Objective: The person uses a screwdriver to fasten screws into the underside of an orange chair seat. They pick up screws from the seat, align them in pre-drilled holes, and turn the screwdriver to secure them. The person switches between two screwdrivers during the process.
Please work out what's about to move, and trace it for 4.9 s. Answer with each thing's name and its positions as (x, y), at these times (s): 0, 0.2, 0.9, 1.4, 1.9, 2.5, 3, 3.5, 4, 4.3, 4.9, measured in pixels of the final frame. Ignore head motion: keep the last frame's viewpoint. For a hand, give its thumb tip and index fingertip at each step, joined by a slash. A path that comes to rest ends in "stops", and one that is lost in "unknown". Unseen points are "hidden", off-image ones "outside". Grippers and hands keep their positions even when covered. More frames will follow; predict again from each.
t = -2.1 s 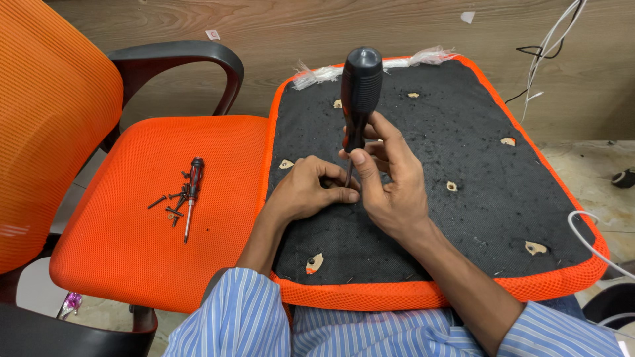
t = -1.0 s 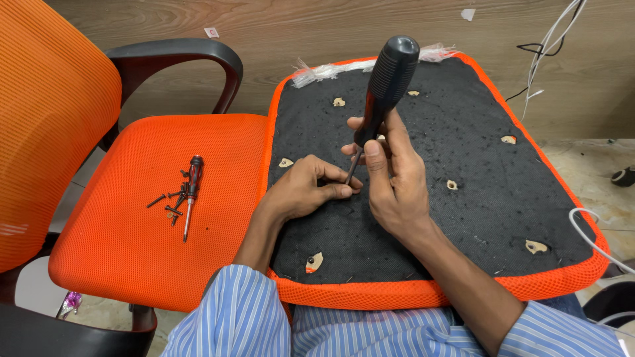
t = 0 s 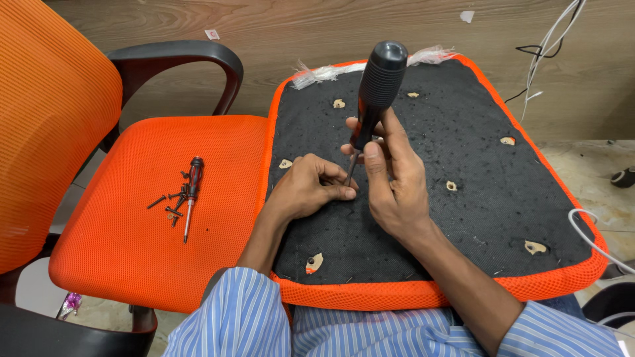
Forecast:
black-handled screwdriver: (370, 116) (371, 118) (369, 121) (362, 119) (358, 117) (333, 134) (369, 138) (371, 127) (370, 118) (369, 123) (349, 122)
right hand: (368, 146)/(376, 98) (347, 156)/(378, 98) (349, 156)/(365, 111) (359, 152)/(368, 105) (355, 152)/(374, 108) (337, 170)/(352, 129) (337, 168)/(351, 129) (341, 163)/(372, 117) (354, 151)/(368, 107) (347, 156)/(375, 109) (353, 154)/(359, 116)

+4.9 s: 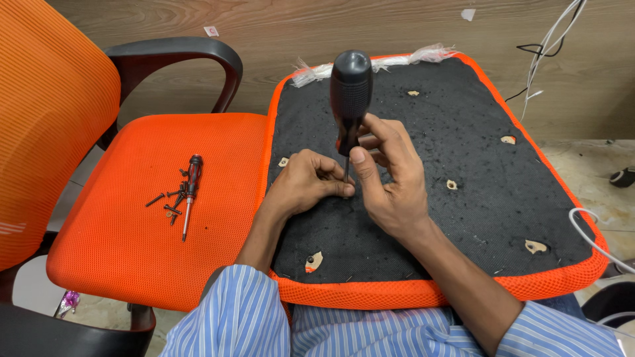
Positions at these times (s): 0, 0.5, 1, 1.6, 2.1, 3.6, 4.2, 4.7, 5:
black-handled screwdriver: (349, 120) (370, 113) (371, 123) (376, 117) (380, 111) (385, 126) (386, 127) (379, 122) (379, 123)
left hand: (352, 191)/(350, 185) (354, 193)/(363, 186) (353, 193)/(353, 187) (353, 191)/(351, 184) (351, 195)/(354, 183) (358, 193)/(344, 187) (353, 192)/(357, 182) (356, 189)/(351, 183) (357, 189)/(351, 182)
right hand: (353, 152)/(359, 114) (361, 148)/(369, 107) (346, 157)/(359, 127) (363, 147)/(363, 120) (374, 142)/(385, 97) (356, 153)/(374, 115) (356, 153)/(372, 114) (350, 153)/(367, 117) (349, 154)/(364, 123)

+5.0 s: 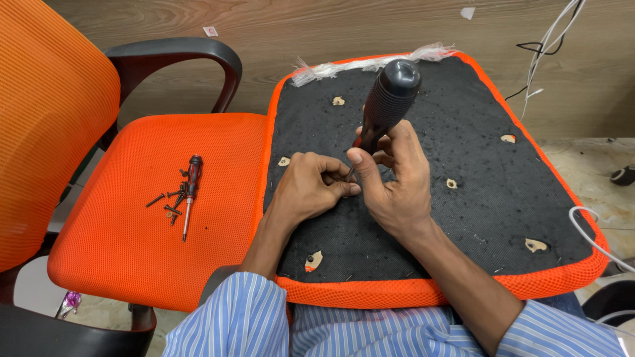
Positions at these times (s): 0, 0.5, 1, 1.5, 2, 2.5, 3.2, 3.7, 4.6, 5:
black-handled screwdriver: (378, 122) (380, 124) (379, 127) (388, 130) (389, 150) (371, 167) (246, 159) (183, 190) (213, 174) (188, 175)
silver-headed screw: hidden hidden hidden (340, 172) hidden hidden hidden hidden (158, 195) hidden
left hand: (356, 189)/(350, 182) (352, 194)/(351, 192) (352, 190)/(352, 184) (344, 180)/(353, 170) (315, 160)/(338, 148) (284, 156)/(311, 143) (179, 172)/(193, 165) (144, 186)/(149, 176) (167, 191)/(153, 179) (181, 190)/(173, 186)
right hand: (347, 153)/(363, 122) (350, 154)/(366, 118) (349, 157)/(367, 121) (355, 154)/(371, 118) (345, 158)/(354, 138) (328, 164)/(332, 149) (254, 157)/(266, 140) (188, 203)/(201, 183) (207, 127)/(229, 151) (208, 146)/(221, 152)

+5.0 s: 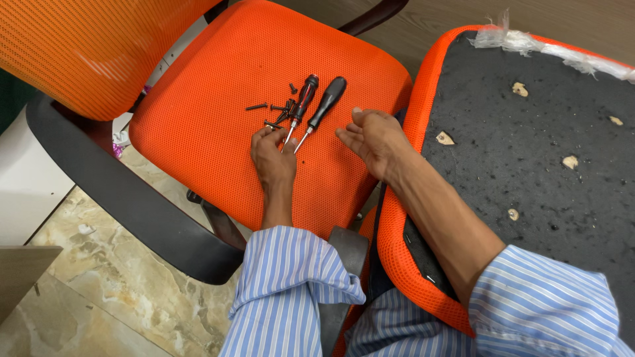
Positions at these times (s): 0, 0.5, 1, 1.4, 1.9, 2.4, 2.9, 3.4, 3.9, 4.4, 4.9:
red and black screwdriver with silver cap: (300, 110) (300, 110) (294, 119) (287, 122) (333, 45) (555, 71) outside outside outside (628, 158) outside
silver-headed screw: hidden hidden hidden hidden hidden (457, 108) (522, 164) (474, 137) (456, 136) (445, 141) (487, 214)
left hand: (295, 141)/(286, 132) (288, 152)/(279, 149) (281, 156)/(274, 149) (275, 151)/(279, 151) (301, 95)/(319, 79) (454, 109)/(488, 92) (520, 172)/(569, 127) (475, 146)/(487, 139) (458, 141)/(460, 129) (446, 148)/(451, 136) (482, 222)/(486, 218)
right hand: (357, 110)/(358, 117) (338, 115)/(344, 116) (330, 127)/(330, 131) (329, 126)/(328, 133) (366, 94)/(351, 102) (509, 95)/(484, 77) (621, 137)/(600, 127) (613, 154)/outside (577, 165)/(621, 145) (568, 166)/(608, 145) (580, 172)/(622, 152)

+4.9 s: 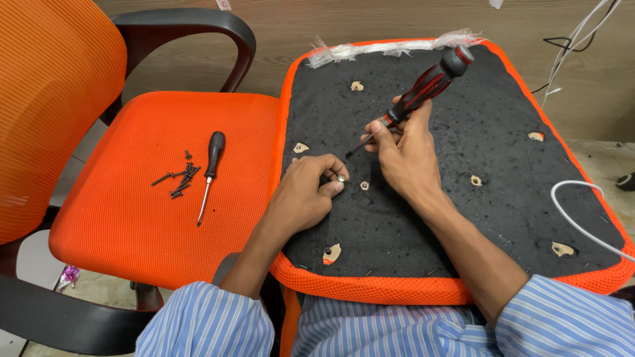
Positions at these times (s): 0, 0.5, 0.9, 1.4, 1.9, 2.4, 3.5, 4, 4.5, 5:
red and black screwdriver with silver cap: (409, 104) (433, 124) (419, 111) (429, 115) (409, 124) (394, 133) (392, 150) (373, 170) (381, 178) (350, 163)
silver-headed screw: (341, 179) (327, 171) (325, 154) (325, 214) (326, 227) (330, 231) (329, 238) stops
left hand: (339, 188)/(343, 183) (327, 178)/(332, 173) (325, 158)/(329, 150) (324, 222)/(330, 215) (326, 237)/(329, 226) (329, 233)/(330, 231) (335, 243)/(332, 236) (331, 245)/(332, 234) (333, 248)/(334, 236) (333, 248)/(333, 240)
right hand: (376, 123)/(399, 98) (395, 141)/(418, 120) (393, 126)/(411, 101) (393, 132)/(419, 103) (377, 152)/(400, 104) (361, 165)/(385, 116) (356, 190)/(376, 125) (340, 215)/(362, 149) (342, 219)/(363, 158) (329, 210)/(342, 163)

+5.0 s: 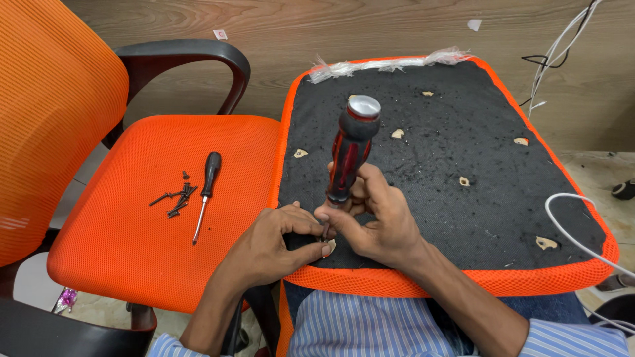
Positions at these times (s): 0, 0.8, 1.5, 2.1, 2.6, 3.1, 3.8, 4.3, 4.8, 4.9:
red and black screwdriver with silver cap: (345, 169) (351, 168) (343, 161) (322, 175) (343, 171) (342, 173) (334, 172) (324, 174) (336, 172) (335, 167)
right hand: (326, 214)/(338, 169) (362, 195)/(327, 144) (349, 180)/(316, 156) (318, 214)/(332, 200) (350, 196)/(316, 166) (334, 212)/(314, 176) (335, 213)/(319, 185) (328, 212)/(318, 191) (340, 207)/(308, 169) (340, 200)/(313, 163)

